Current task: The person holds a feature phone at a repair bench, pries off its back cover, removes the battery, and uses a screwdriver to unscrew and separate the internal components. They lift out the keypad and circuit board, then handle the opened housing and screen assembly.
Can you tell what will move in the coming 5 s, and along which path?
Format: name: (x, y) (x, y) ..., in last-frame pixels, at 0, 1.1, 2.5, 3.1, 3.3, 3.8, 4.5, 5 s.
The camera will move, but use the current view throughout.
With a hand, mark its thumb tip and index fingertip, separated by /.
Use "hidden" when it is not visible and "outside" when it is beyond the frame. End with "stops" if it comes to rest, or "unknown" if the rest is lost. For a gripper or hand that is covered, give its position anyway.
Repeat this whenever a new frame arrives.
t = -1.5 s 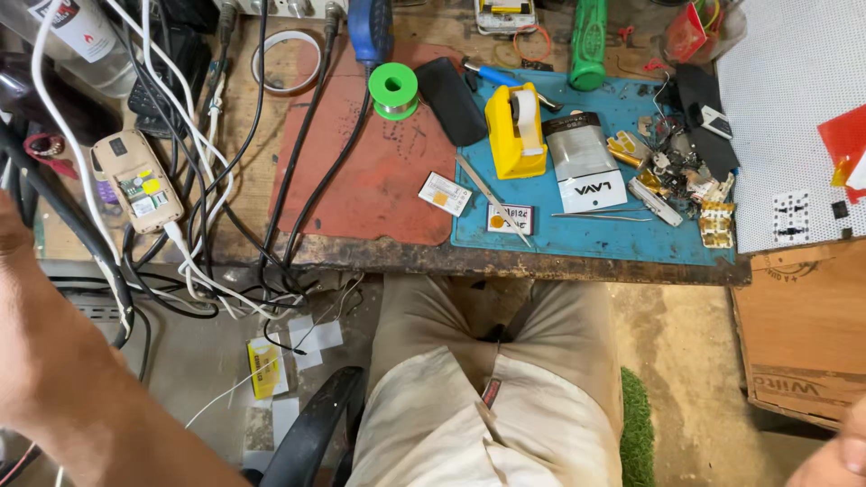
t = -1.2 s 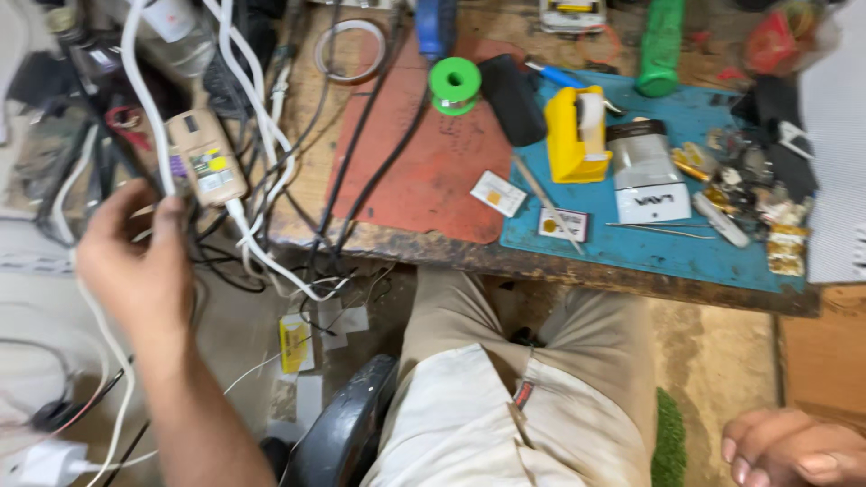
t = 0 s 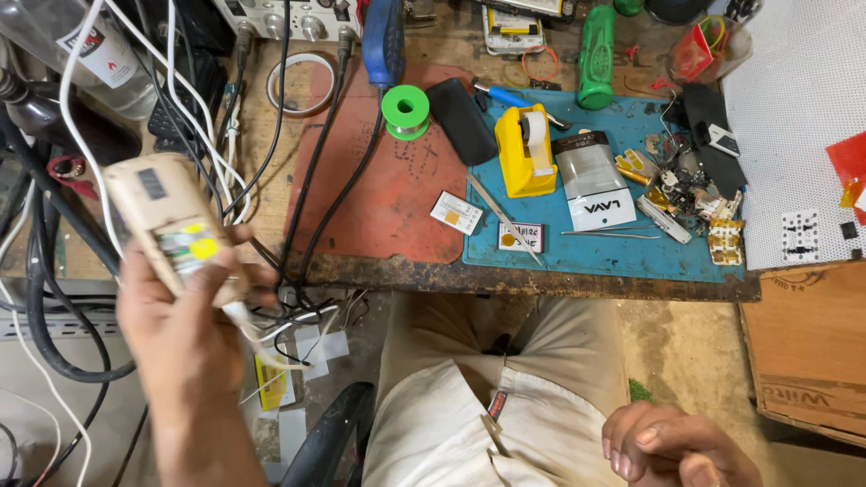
beige feature phone: (173, 227) (354, 233) (376, 236) (389, 236) (388, 236) (391, 238) (300, 235) (327, 235)
white charging cable: (254, 341) (414, 309) hidden hidden hidden hidden hidden hidden
black phone back cover: (461, 122) (461, 122) (461, 122) (461, 122) (461, 122) (451, 104) (353, 156) (337, 158)
yellow SIM card: (203, 249) (370, 238) (387, 246) (401, 248) (401, 247) (405, 247) (317, 238) (342, 241)
left hand: (221, 256)/(184, 222) (329, 251)/(332, 204) (350, 246)/(354, 203) (349, 250)/(367, 205) (347, 249)/(365, 204) (348, 248)/(375, 206) (258, 252)/(281, 206) (306, 244)/(303, 202)
right hand: (706, 465)/(653, 437) (386, 298)/(406, 280) (447, 353)/(458, 330) (509, 282)/(519, 270) (500, 190)/(523, 168) (469, 137)/(481, 89) (358, 159)/(369, 140) (514, 251)/(526, 205)

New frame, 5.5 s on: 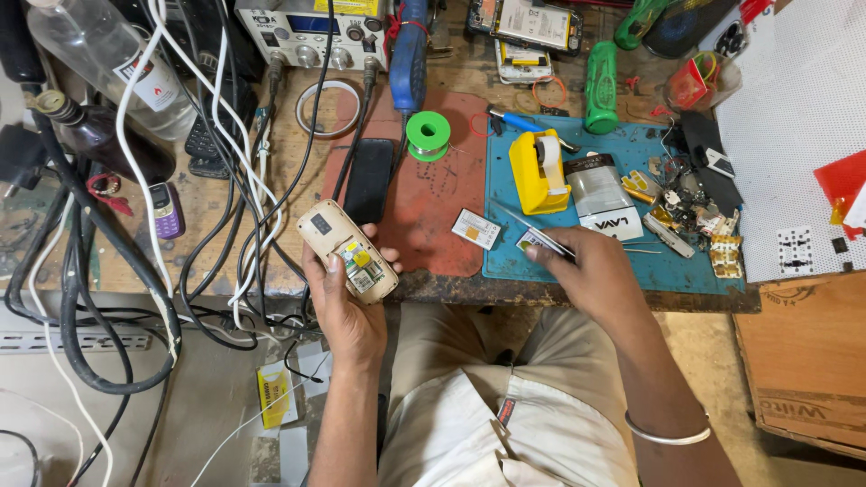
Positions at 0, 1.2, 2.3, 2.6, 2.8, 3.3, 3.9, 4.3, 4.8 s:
beige feature phone: (348, 252) (346, 241) (351, 246) (347, 248) (335, 250) (379, 249) stops
battery with handwritten label: (537, 245) (364, 162) stops
white phone battery: (476, 229) (475, 229) (360, 174) stops
flat steel tweezers: (534, 231) (509, 173) (406, 108) (533, 152) (643, 162) (629, 242) (546, 226) (597, 224) (545, 260)
yellow tape dispenser: (539, 172) (539, 172) (539, 172) (539, 172) (539, 172) (539, 172) (539, 172) (569, 166) (567, 169)
yellow SIM card: (361, 258) (359, 246) (366, 250) (360, 251) (345, 252) (391, 252) stops
left hand: (334, 257)/(320, 220) (334, 248)/(322, 212) (343, 251)/(329, 213) (333, 252)/(327, 216) (294, 259)/(318, 216) (343, 255)/(365, 218) stops
right hand: (529, 252)/(537, 241) (476, 252)/(512, 229) (395, 172)/(428, 173) (534, 198)/(520, 223) (596, 213)/(580, 220) (580, 208)/(598, 198) (517, 204)/(562, 195) (555, 199)/(600, 190) (506, 236)/(507, 216)

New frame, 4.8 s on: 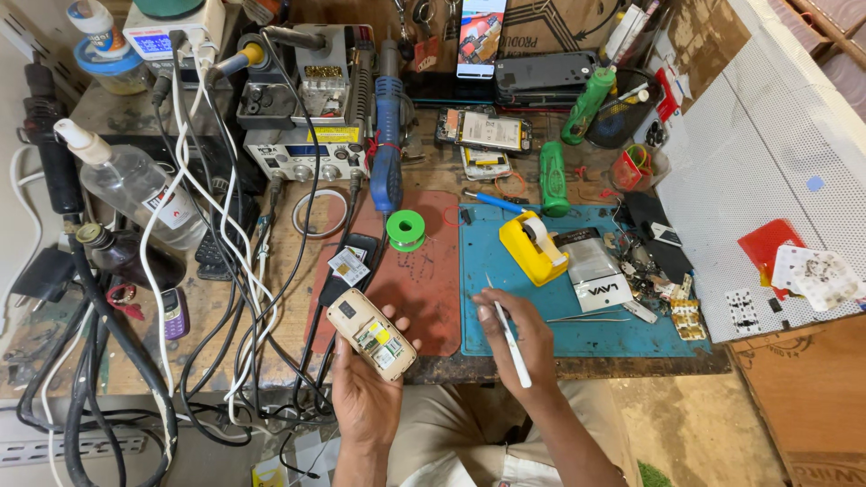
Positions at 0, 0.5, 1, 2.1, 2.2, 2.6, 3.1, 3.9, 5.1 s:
beige feature phone: (371, 334) (370, 334) (374, 331) (385, 348) (385, 349) (384, 348) (382, 348) (384, 341) (383, 339)
flat steel tweezers: (510, 337) (512, 337) (532, 325) (531, 314) (529, 315) (528, 315) (526, 316) (520, 325) (520, 325)
yellow SIM card: (383, 337) (383, 337) (385, 335) (396, 358) (396, 358) (395, 357) (394, 357) (395, 349) hidden
left hand: (340, 342)/(359, 306) (336, 340)/(360, 305) (340, 337)/(363, 303) (389, 346)/(396, 325) (388, 348)/(395, 325) (386, 348)/(392, 324) (385, 348)/(390, 322) (372, 343)/(385, 312) (385, 338)/(377, 313)
right hand: (486, 313)/(486, 294) (483, 314)/(482, 294) (490, 310)/(488, 294) (493, 312)/(488, 307) (492, 314)/(487, 309) (488, 314)/(485, 309) stops

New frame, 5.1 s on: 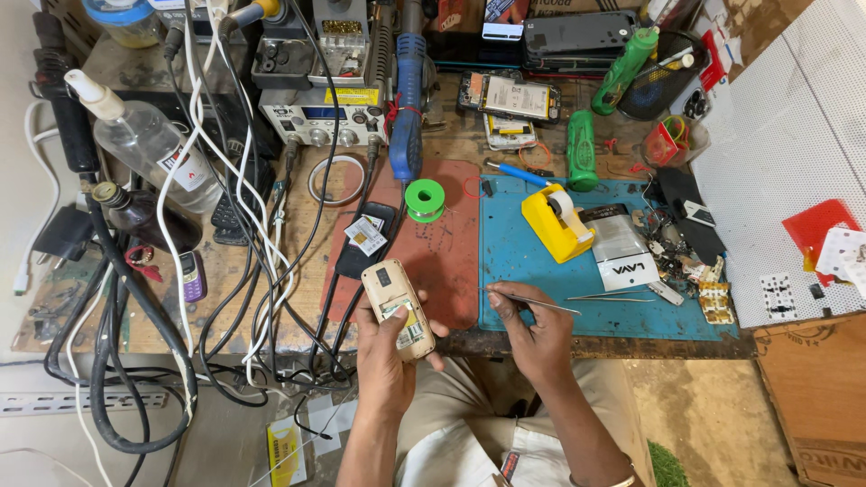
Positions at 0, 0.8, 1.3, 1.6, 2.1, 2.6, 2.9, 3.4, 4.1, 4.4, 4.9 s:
beige feature phone: (398, 310) (398, 298) (402, 296) (403, 296) (405, 298) (407, 299) (412, 301) (407, 337) (404, 303) stops
flat steel tweezers: (537, 302) (536, 313) (448, 342) (446, 349) (449, 345) (458, 337) (442, 297) (478, 295) (519, 294) (513, 288) (500, 271)
yellow SIM card: hidden hidden (412, 316) (411, 317) hidden hidden hidden hidden (354, 262) stops
left hand: (399, 309)/(392, 284) (409, 312)/(390, 273) (369, 309)/(399, 275) (364, 312)/(400, 278) (366, 312)/(395, 274) (368, 312)/(397, 275) (365, 304)/(412, 275) (350, 307)/(392, 273) (350, 309)/(403, 281) stops
right hand: (494, 296)/(495, 287) (502, 295)/(499, 280) (420, 331)/(428, 316) (415, 332)/(421, 314) (420, 326)/(426, 313) (425, 327)/(437, 312) (406, 283)/(418, 274) (338, 258)/(344, 243) (500, 276)/(511, 264) (489, 278)/(498, 268) (489, 291)/(489, 254)

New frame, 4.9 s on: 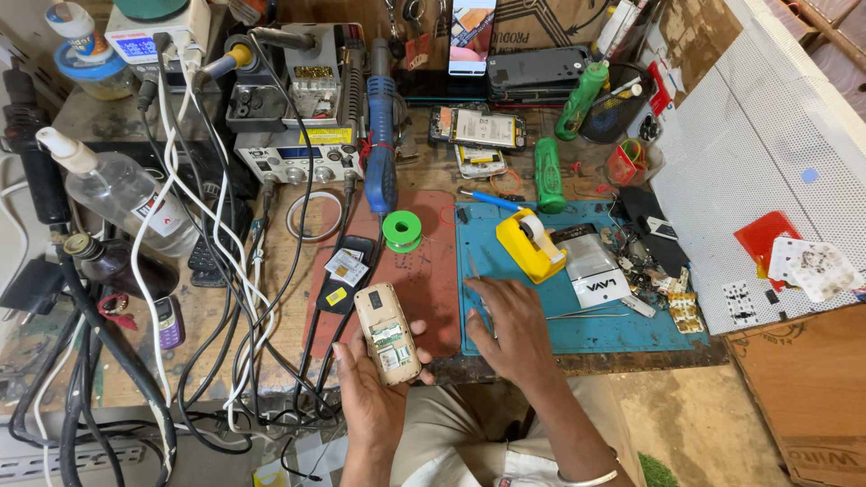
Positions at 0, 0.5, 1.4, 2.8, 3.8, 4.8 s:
beige feature phone: (387, 333) (386, 334) (385, 333) (388, 332) (399, 337) (405, 339)
LAVA plastic packet: (590, 268) (590, 268) (605, 254) (661, 233) stops
gold precision screwdriver: hidden hidden (573, 250) (583, 252) (544, 300) (480, 309)
left hand: (332, 344)/(385, 310) (332, 346)/(385, 311) (332, 343)/(384, 309) (334, 343)/(386, 309) (369, 336)/(400, 311) (377, 337)/(398, 306)
right hand: (471, 315)/(470, 279) (513, 280)/(551, 247) (600, 264)/(619, 243) (591, 263)/(592, 247) (531, 301)/(540, 292) (483, 318)/(489, 307)

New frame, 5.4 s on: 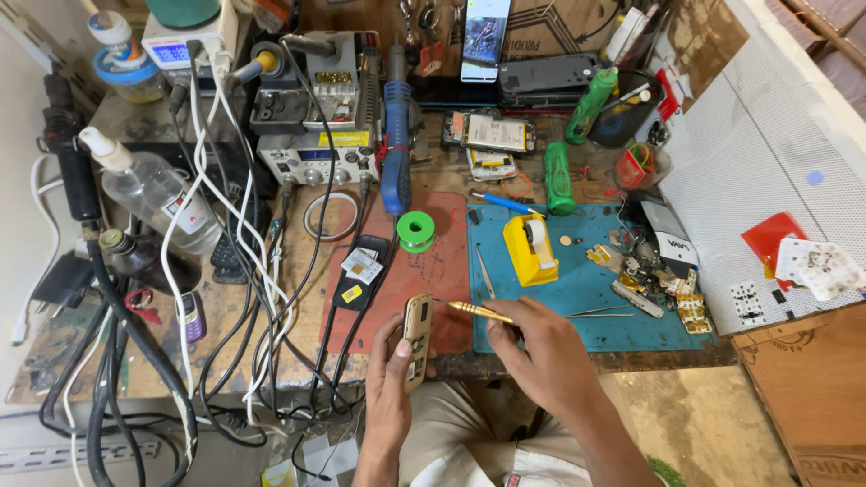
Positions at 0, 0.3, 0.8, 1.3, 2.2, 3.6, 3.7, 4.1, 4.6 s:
gold precision screwdriver: (480, 311) (480, 314) (477, 311) (483, 310) (473, 300) (465, 302) (472, 301) (473, 297) (464, 294)
right hand: (490, 326)/(489, 305) (480, 325)/(482, 308) (472, 320)/(478, 308) (478, 310)/(492, 313) (461, 306)/(475, 294) (457, 301)/(484, 308) (459, 303)/(475, 300) (462, 309)/(484, 289) (456, 305)/(472, 283)

